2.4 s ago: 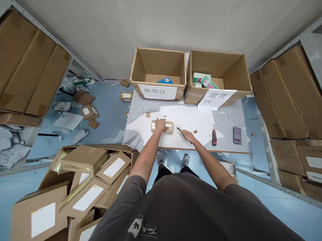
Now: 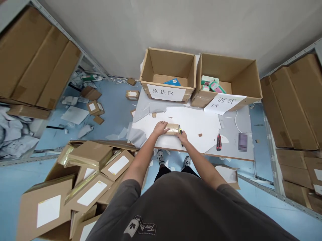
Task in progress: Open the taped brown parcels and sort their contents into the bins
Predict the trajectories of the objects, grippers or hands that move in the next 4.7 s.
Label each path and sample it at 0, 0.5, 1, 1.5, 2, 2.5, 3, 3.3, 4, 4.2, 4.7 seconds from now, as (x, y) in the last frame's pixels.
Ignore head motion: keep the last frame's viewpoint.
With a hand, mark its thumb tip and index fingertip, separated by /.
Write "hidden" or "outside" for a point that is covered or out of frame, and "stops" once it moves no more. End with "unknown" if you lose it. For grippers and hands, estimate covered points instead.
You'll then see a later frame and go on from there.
yellow and black utility knife: (181, 123) (177, 120) (179, 128) (186, 135) (184, 130) (183, 131) (185, 138) (186, 143) (184, 134) (185, 133) (185, 132)
left hand: (169, 129)/(169, 123) (167, 129)/(160, 127) (167, 136)/(171, 132) (172, 135)/(172, 129) (171, 135)/(172, 129) (171, 136)/(171, 129) (171, 136)/(171, 129) (171, 136)/(171, 129) (170, 128)/(170, 123) stops

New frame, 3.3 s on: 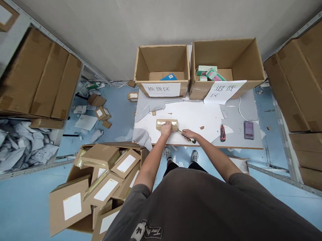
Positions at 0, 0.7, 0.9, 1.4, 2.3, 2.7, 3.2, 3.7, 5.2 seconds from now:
yellow and black utility knife: (187, 137) (184, 128) (185, 127) (186, 126) (188, 120) (188, 122) (188, 123) (189, 120) (193, 121)
left hand: (172, 131)/(171, 125) (171, 124)/(170, 119) (170, 124)/(169, 119) (171, 124)/(169, 119) (171, 124)/(169, 120) (172, 124)/(171, 119) (174, 124)/(175, 119) (173, 124)/(174, 121) (171, 121)/(168, 118)
right hand: (178, 133)/(183, 134) (182, 125)/(184, 129) (181, 128)/(183, 129) (181, 126)/(182, 126) (183, 124)/(183, 122) (183, 125)/(183, 124) (183, 126)/(183, 124) (183, 124)/(183, 122) (188, 120)/(189, 119)

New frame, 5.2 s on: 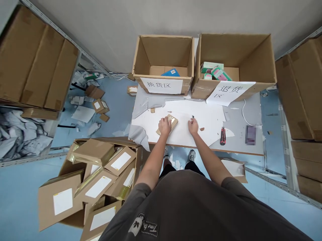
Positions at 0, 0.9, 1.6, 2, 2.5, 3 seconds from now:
small taped brown parcel: (168, 125) (162, 129) stops
left hand: (170, 120)/(167, 118) (161, 133)/(163, 131) (161, 139)/(161, 137) (165, 143)/(164, 134) (166, 142)/(165, 133) (166, 142)/(165, 131)
right hand: (188, 121)/(189, 119) (168, 129)/(171, 120) (173, 128)/(174, 126) (174, 128)/(173, 122) (166, 130)/(164, 128) (168, 126)/(164, 120)

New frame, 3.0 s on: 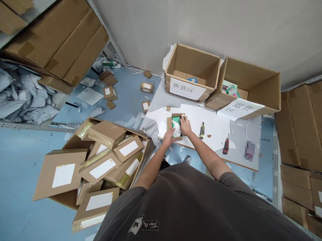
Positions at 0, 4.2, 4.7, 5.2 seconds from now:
left hand: (175, 139)/(176, 129) (178, 139)/(174, 122) stops
right hand: (181, 125)/(179, 119) (173, 124)/(180, 121) (171, 125)/(179, 120) unknown

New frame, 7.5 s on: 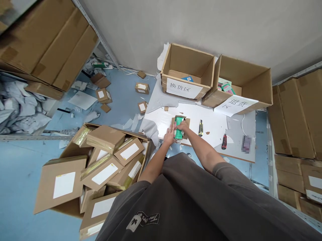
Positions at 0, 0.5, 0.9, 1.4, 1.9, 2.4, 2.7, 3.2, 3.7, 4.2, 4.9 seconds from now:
small taped brown parcel: (180, 128) (178, 129) (177, 128) (177, 128) (177, 127) (178, 128) (175, 127) (165, 122) stops
green and white product box: (179, 128) (178, 128) (178, 128) (178, 128) (177, 126) (180, 124) (180, 120) (191, 117) (194, 118) (191, 124) (192, 123)
left hand: (176, 140)/(174, 124) (175, 142)/(172, 126) (170, 129)/(170, 123) (174, 118)/(175, 117) (173, 115)/(174, 118) (173, 117)/(173, 121) (169, 114)/(168, 115) (163, 116)/(155, 104) (194, 127)/(192, 117) (189, 129)/(187, 119) (194, 127)/(189, 117)

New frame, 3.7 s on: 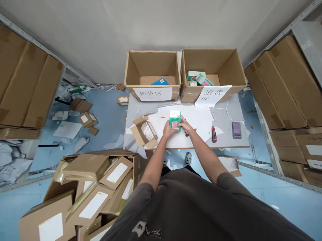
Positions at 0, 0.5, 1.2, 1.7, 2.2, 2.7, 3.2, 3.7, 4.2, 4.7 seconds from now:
green and white product box: (175, 121) (175, 126) (175, 126) (172, 128) stops
left hand: (178, 130)/(173, 120) (176, 132)/(171, 123) (178, 130)/(171, 121) (170, 131)/(173, 122) (175, 132)/(171, 121) (171, 127)/(172, 122) (171, 124)/(174, 123) (166, 128)/(170, 123) (173, 133)/(172, 122) (173, 134)/(172, 122)
right hand: (175, 123)/(175, 116) (176, 132)/(177, 121) (175, 130)/(176, 124) (173, 134)/(174, 123) (172, 135)/(175, 125) (171, 131)/(172, 122) (171, 132)/(172, 122) (170, 129)/(173, 120) (174, 129)/(175, 121) (173, 130)/(171, 121)

